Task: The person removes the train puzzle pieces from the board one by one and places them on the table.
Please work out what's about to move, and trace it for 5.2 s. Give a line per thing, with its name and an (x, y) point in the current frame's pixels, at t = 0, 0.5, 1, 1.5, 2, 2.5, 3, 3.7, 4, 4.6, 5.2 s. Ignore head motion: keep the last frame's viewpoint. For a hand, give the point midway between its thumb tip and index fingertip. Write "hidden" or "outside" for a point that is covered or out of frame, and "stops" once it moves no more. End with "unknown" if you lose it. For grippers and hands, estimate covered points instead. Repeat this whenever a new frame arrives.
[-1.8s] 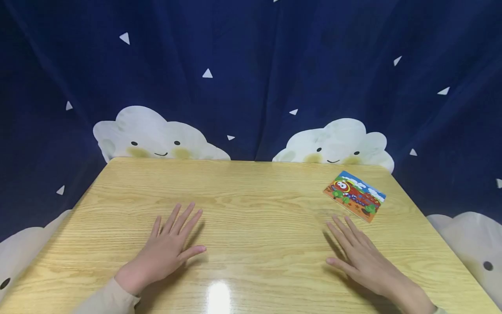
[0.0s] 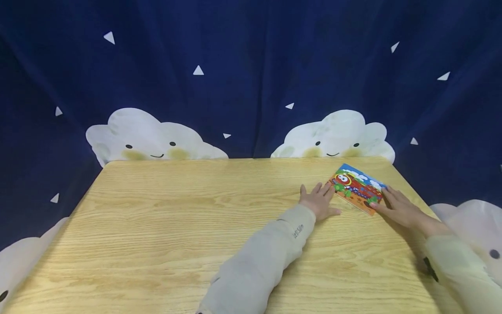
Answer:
train puzzle board: (356, 188) (355, 188) (347, 192) (336, 196) (326, 201) (313, 206) (302, 212) (286, 223) (279, 229) (269, 239) (265, 244)
puzzle piece with cloud and red carriage roof: (375, 188) (373, 187) (365, 189) (354, 192) (342, 194) (329, 197) (317, 200) (301, 209) (293, 214) (283, 223) (279, 226)
puzzle piece with cloud and blue sky: (361, 180) (359, 180) (351, 182) (340, 186) (328, 189) (315, 193) (302, 197) (284, 206) (277, 212) (266, 221) (262, 224)
puzzle piece with sky and yellow chimney: (347, 173) (346, 172) (337, 175) (326, 180) (314, 184) (301, 188) (287, 195) (269, 206) (261, 212) (250, 222) (246, 226)
puzzle piece with red carriage and blue windows: (370, 196) (369, 195) (362, 198) (351, 202) (340, 206) (328, 209) (317, 214) (301, 225) (295, 230) (284, 239) (281, 242)
puzzle piece with red engine body and wheels: (356, 188) (355, 188) (347, 191) (336, 195) (326, 201) (313, 205) (301, 211) (285, 222) (277, 228) (267, 239) (264, 243)
puzzle piece with train face: (342, 181) (341, 180) (333, 184) (322, 189) (310, 195) (298, 201) (285, 208) (268, 220) (261, 228) (250, 239) (245, 244)
right hand: (380, 195) (378, 196) (370, 199) (359, 203) (349, 206) (338, 210) (326, 214) (310, 222) (303, 227) unknown

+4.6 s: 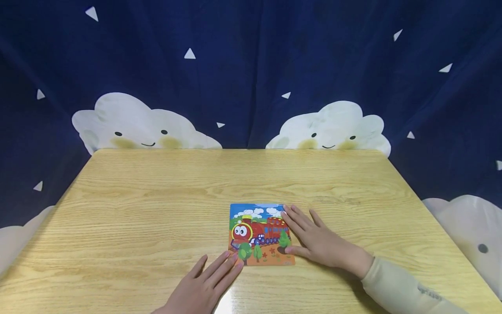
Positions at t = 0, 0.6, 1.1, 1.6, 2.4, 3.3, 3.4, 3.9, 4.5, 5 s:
puzzle piece with cloud and red carriage roof: (275, 216) (271, 219) (272, 219) (272, 219) (271, 217) (334, 210) (347, 213) (357, 217) stops
left hand: (242, 292) (238, 297) (242, 285) (265, 249) unknown

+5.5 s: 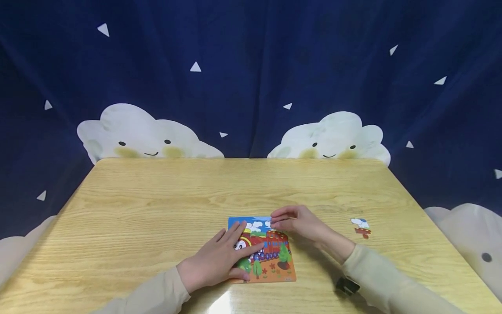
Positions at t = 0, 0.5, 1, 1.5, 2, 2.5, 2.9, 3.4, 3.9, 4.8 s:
puzzle piece with cloud and blue sky: (257, 227) (257, 227) (258, 227) (273, 229) (306, 226) (334, 220) (338, 221) stops
right hand: (275, 220) (267, 221) (260, 226) (275, 228) (308, 225) (336, 219) (341, 221) (340, 221) (338, 220) (257, 222)

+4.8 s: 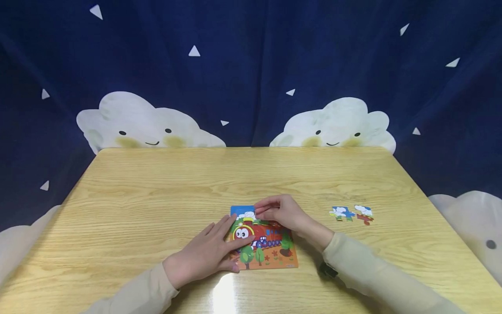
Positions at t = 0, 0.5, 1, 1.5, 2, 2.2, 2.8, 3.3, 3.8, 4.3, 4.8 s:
puzzle piece with sky and yellow chimney: (244, 216) (244, 216) (244, 217) (262, 216) (292, 213) (304, 211) (316, 212) stops
right hand: (260, 212) (253, 209) (244, 216) (262, 214) (292, 210) (304, 209) (316, 209) (317, 210) (301, 213) (286, 232) (287, 231)

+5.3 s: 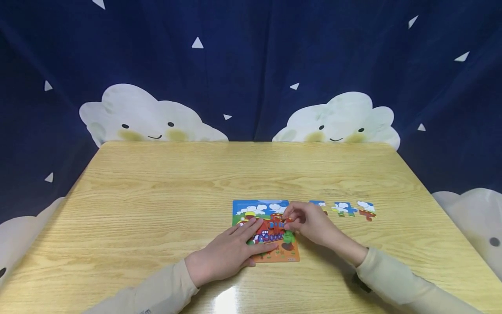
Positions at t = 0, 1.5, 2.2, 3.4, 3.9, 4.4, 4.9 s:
puzzle piece with red carriage and blue windows: (281, 225) (369, 231) (371, 230) stops
left hand: (270, 252) (271, 252) (271, 252) (258, 255) (256, 254) unknown
right hand: (287, 223) (374, 229) (375, 225) (287, 220) (275, 218) (266, 220) (269, 220)

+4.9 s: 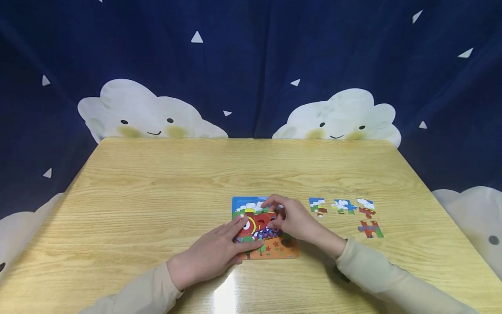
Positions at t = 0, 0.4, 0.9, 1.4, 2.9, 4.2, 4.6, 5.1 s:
puzzle piece with red engine body and wheels: (266, 222) (290, 225) (319, 227) (345, 228) (351, 228) stops
puzzle piece with train face: (246, 226) (246, 226) (246, 226) (246, 226) (246, 226) (244, 226) (251, 223) (283, 225)
right hand: (268, 218) (292, 220) (319, 220) (346, 223) (287, 210) (248, 222) (254, 221) (286, 221)

